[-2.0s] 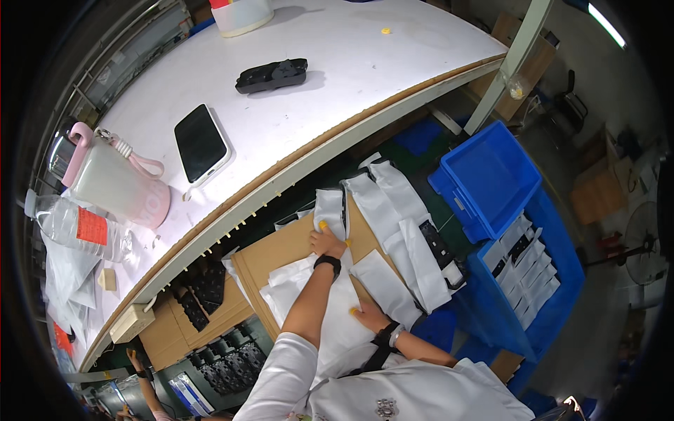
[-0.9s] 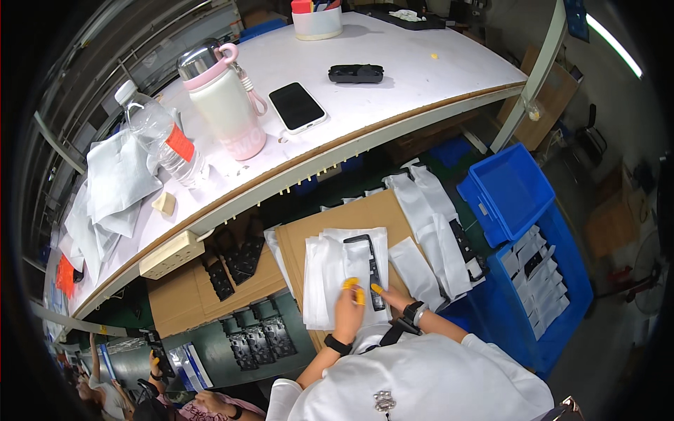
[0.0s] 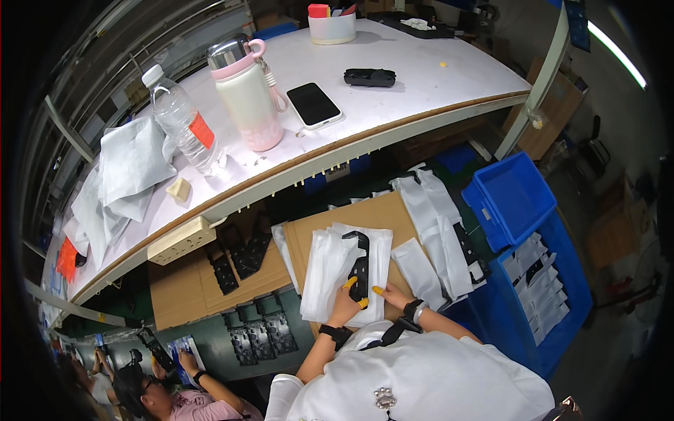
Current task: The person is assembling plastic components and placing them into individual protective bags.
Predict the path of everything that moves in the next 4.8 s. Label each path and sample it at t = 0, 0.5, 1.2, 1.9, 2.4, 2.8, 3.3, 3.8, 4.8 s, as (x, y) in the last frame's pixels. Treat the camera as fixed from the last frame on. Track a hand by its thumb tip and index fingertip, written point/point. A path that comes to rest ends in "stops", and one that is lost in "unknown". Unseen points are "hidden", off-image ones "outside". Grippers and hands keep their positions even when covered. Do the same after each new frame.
stack of white foam bags: (337, 274) (341, 265) (356, 278) (353, 274) (352, 276) (349, 278) (350, 277) (446, 235) (381, 266)
black plastic housing frame: (359, 269) (353, 278) (329, 270) (292, 295) (289, 318) (255, 320) (259, 326) (264, 329) (264, 329)
left hand: (366, 301)/(354, 280) (331, 306)/(367, 290) (305, 284)/(348, 254) (315, 320)/(298, 304) (308, 345)/(289, 333) (277, 340)/(256, 331) (285, 341)/(264, 336) (380, 289)/(376, 276) (326, 276)/(306, 257)
right hand: (374, 289)/(370, 285) (377, 292)/(373, 286) (380, 290)/(375, 285) (382, 291)/(378, 287) (382, 292)/(378, 289) (380, 292)/(376, 289) (380, 292)/(376, 288) (466, 262)/(464, 254) (411, 283)/(412, 280)

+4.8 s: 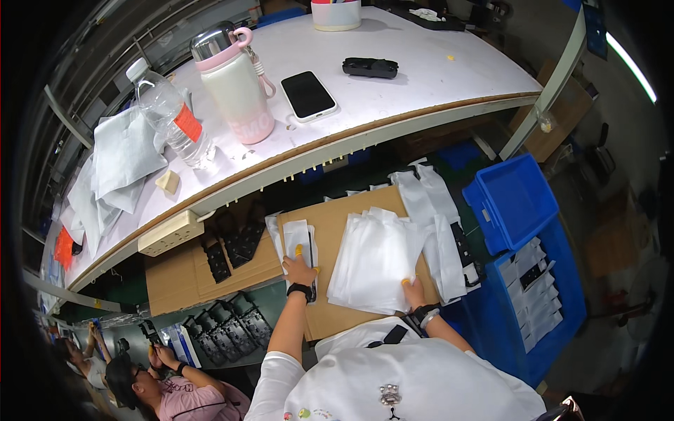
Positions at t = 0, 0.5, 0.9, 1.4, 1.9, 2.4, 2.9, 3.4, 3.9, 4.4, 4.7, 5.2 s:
stack of white foam bags: (374, 261) (367, 263) (373, 261) (356, 260) (357, 260) (368, 260) (364, 264) (362, 263) (370, 260) (368, 262) (365, 263) (371, 260)
black plastic housing frame: (302, 247) (310, 259) (356, 258) (381, 271) (384, 275) (354, 272) (340, 265) (326, 271) (306, 298) (304, 286) (285, 271) (259, 300)
white foam bag: (296, 242) (314, 254) (346, 257) (369, 261) (371, 263) (335, 259) hidden hidden hidden hidden hidden hidden
left hand: (318, 269)/(298, 249) (311, 255)/(310, 251) (344, 254)/(366, 252) (387, 278)/(365, 250) (388, 283)/(369, 257) (343, 272)/(329, 255) (346, 286)/(342, 273) (322, 279)/(321, 272) (299, 313)/(274, 294) (276, 268)/(283, 259) (265, 262)/(277, 257) (266, 315)/(248, 301)
right hand: (403, 281)/(405, 277) (396, 281)/(401, 278) (391, 282)/(395, 277) (392, 281)/(393, 274) (393, 277)/(392, 274) (387, 285)/(395, 275) (389, 285)/(394, 275) (390, 284)/(394, 275) (391, 283)/(392, 275) (393, 282)/(397, 273) stops

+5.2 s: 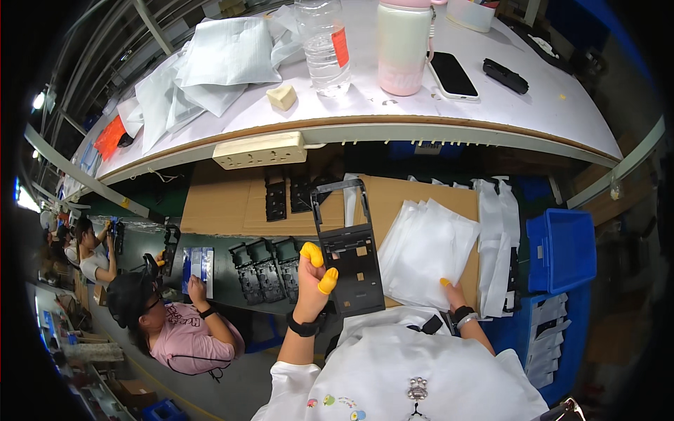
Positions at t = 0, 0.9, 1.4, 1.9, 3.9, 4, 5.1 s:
stack of white foam bags: (428, 253) (422, 255) (418, 255) (414, 257) (413, 245) stops
black plastic housing frame: (349, 250) (307, 265) (291, 265) stops
white foam bag: hidden hidden hidden hidden (435, 255) (434, 255) (420, 241)
left hand: (339, 269)/(322, 248) (321, 272)/(318, 265) (321, 250)/(313, 244) (476, 229)/(473, 217) (438, 250)/(442, 254) (436, 250)/(441, 255) (430, 283)/(424, 254)
right hand: (443, 281)/(443, 276) (444, 281)/(445, 276) (438, 282)/(439, 277) (430, 286)/(435, 280) (438, 282)/(438, 275) stops

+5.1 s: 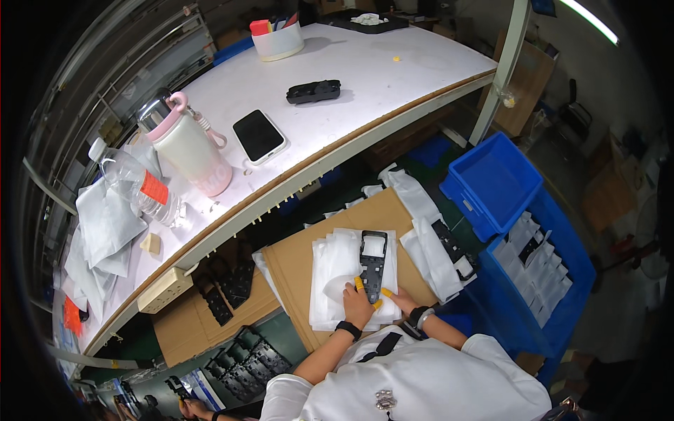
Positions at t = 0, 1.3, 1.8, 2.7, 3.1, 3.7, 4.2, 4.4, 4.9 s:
stack of white foam bags: (350, 278) (365, 270) (360, 273) (356, 279) (345, 288) (338, 273) (314, 134) (281, 129) (290, 144)
black plastic housing frame: (371, 268) (282, 301) (278, 338) (272, 352) stops
left hand: (378, 302)/(356, 282) (278, 313)/(299, 292) (307, 354)/(285, 350) (305, 321)/(290, 322) (333, 307)/(313, 306) (337, 313)/(331, 307) (340, 313)/(335, 308) stops
right hand: (385, 292)/(382, 287) (391, 289)/(389, 284) (394, 287)/(391, 282) (390, 288)/(388, 283) (373, 298)/(374, 287) (370, 270)/(366, 260) (329, 132)/(329, 133) (311, 135)/(313, 134) (312, 150)/(320, 131)

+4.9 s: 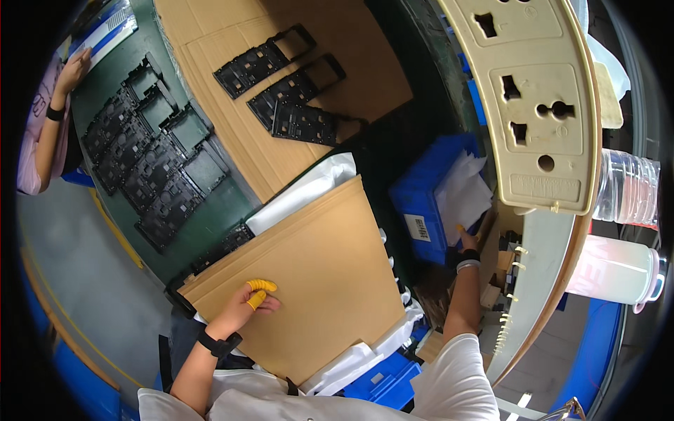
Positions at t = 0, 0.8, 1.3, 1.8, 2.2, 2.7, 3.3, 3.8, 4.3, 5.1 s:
stack of white foam bags: (463, 197) (463, 194) hidden hidden hidden hidden hidden (468, 403) outside hidden
blue plastic bin with barcode label: (434, 200) (434, 196) (422, 210) hidden hidden hidden (415, 266) (412, 361) (193, 353) (50, 222)
left hand: (262, 293)/(273, 289) (264, 292)/(274, 288) (262, 285)/(271, 281) (247, 277)/(259, 273) (261, 277)/(272, 276) (260, 271)/(270, 267) (265, 271)/(274, 268) (204, 304)/(217, 258) (105, 314)/(125, 265) (98, 286)/(99, 224)
right hand: (455, 227)/(468, 233) (447, 222)/(456, 228) (440, 252)/(461, 253) (400, 294)/(413, 277) (422, 294)/(433, 280) (409, 251)/(414, 244) (433, 307)/(432, 301) (379, 354)/(375, 342) (313, 338)/(314, 321) (303, 300)/(358, 244)

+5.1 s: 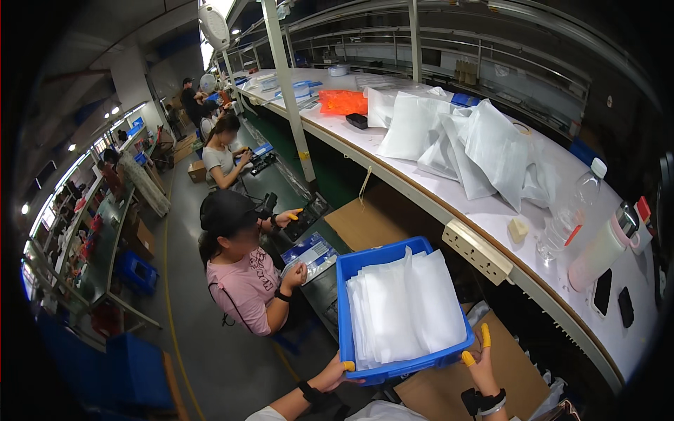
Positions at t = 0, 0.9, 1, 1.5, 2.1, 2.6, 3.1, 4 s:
stack of white foam bags: (405, 307) (384, 222) (381, 217) (366, 215) (395, 228) stops
blue plastic bin with barcode label: (402, 310) (379, 232) (376, 226) (359, 222) (388, 234) stops
white foam bags, small bunch: hidden outside outside outside outside outside (481, 386) (473, 387)
black plastic housing frame in white sleeve: hidden hidden hidden hidden hidden outside (458, 418) (454, 419)
left hand: (354, 368)/(355, 346) (354, 269)/(351, 257) (355, 257)/(352, 249) (346, 246)/(335, 237) (413, 375)/(421, 371) (433, 389)/(443, 384) (425, 409)/(446, 398) (421, 410)/(439, 401)
right hand: (463, 357)/(483, 330) outside outside outside outside outside/(476, 420) outside unknown

